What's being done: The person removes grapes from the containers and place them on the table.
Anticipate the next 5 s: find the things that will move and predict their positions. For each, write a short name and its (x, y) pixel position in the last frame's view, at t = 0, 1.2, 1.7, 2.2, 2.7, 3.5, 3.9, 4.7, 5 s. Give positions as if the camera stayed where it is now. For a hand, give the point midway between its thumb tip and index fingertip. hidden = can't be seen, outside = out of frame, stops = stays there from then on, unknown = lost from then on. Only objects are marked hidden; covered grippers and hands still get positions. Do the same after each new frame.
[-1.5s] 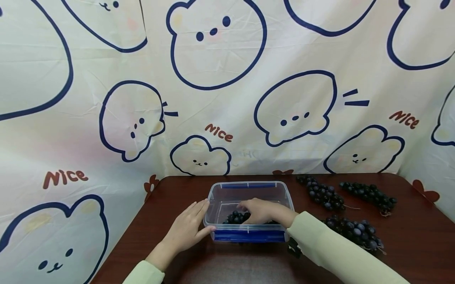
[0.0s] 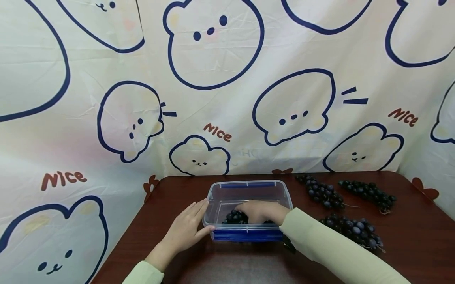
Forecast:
bunch of dark grapes: (244, 219) (243, 219) (243, 219) (244, 217) (245, 214) (246, 205) (247, 202) (252, 196) (254, 192)
right hand: (236, 220) (233, 222) (234, 220) (234, 217) (238, 213) (240, 198) (239, 193) (241, 186) (244, 183)

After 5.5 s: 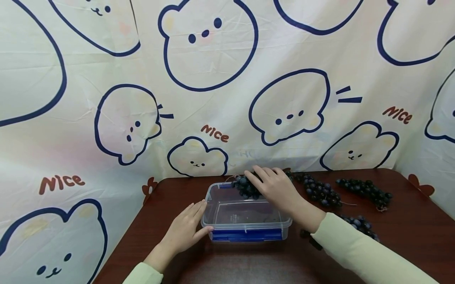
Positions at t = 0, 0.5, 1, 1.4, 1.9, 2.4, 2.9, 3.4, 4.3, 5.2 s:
bunch of dark grapes: (256, 185) (266, 179) (280, 173) (295, 168) (313, 167) (335, 167) (355, 170) (374, 175) (394, 192) (402, 211)
right hand: (247, 176) (256, 170) (273, 164) (289, 160) (310, 159) (335, 159) (357, 163) (380, 170) (402, 190) (408, 209)

